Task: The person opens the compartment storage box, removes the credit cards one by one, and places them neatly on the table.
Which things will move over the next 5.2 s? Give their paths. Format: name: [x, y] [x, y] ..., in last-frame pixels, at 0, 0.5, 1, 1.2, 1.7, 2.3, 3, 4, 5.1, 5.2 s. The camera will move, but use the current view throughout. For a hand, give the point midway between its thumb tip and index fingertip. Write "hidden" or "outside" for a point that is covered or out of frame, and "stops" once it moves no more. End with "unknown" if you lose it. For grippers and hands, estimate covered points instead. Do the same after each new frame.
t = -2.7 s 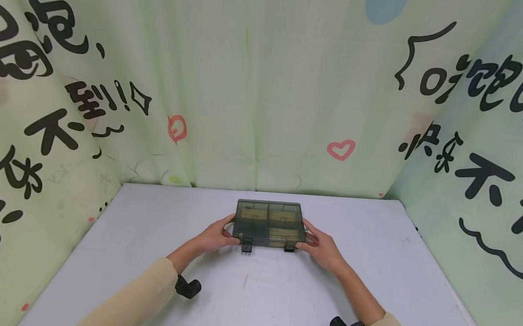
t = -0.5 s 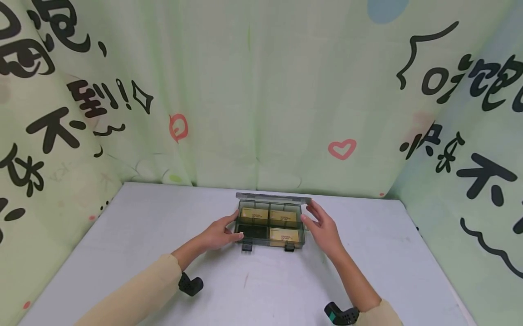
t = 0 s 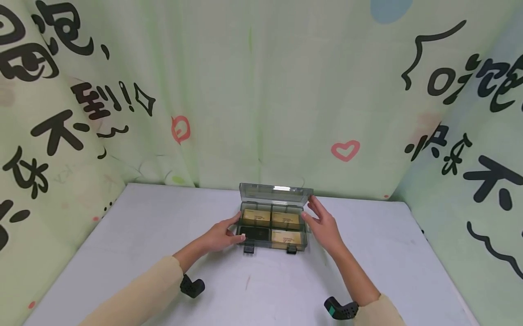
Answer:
right hand: [311, 202] [311, 199] [311, 198] [310, 199] [308, 201] [306, 204] [305, 206] [300, 214] stops

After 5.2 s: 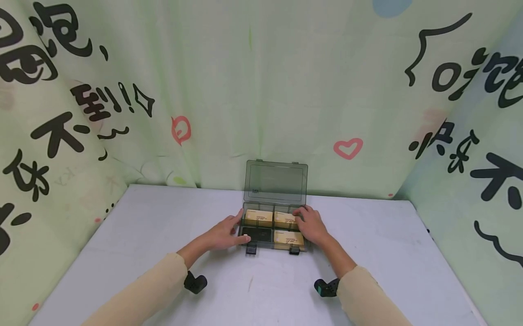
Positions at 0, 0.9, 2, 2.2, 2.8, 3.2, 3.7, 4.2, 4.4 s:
gold credit card: [287, 218] [287, 217] [288, 214] [288, 215] [290, 213] [293, 210] [300, 205] [307, 206] [311, 205]
right hand: [301, 215] [302, 212] [303, 214] [303, 213] [306, 213] [309, 208] [316, 205] [324, 205] [327, 205]

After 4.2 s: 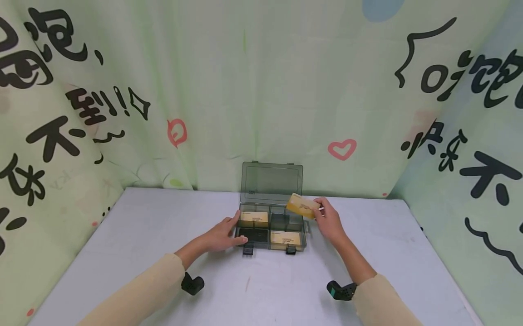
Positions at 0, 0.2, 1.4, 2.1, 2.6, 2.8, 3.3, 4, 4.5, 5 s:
gold credit card: [302, 206] [306, 206] [317, 213] [318, 218] [317, 219] stops
right hand: [320, 205] [322, 205] [333, 208] [333, 212] [331, 213] [331, 215] [331, 216] stops

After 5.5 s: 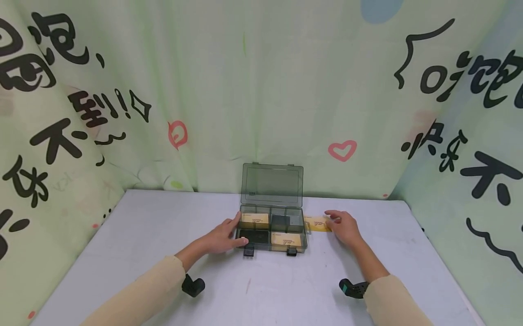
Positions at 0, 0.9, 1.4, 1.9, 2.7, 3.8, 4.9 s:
right hand: [331, 216] [314, 209] [302, 209] [290, 212] [277, 211] [271, 213] [269, 215]

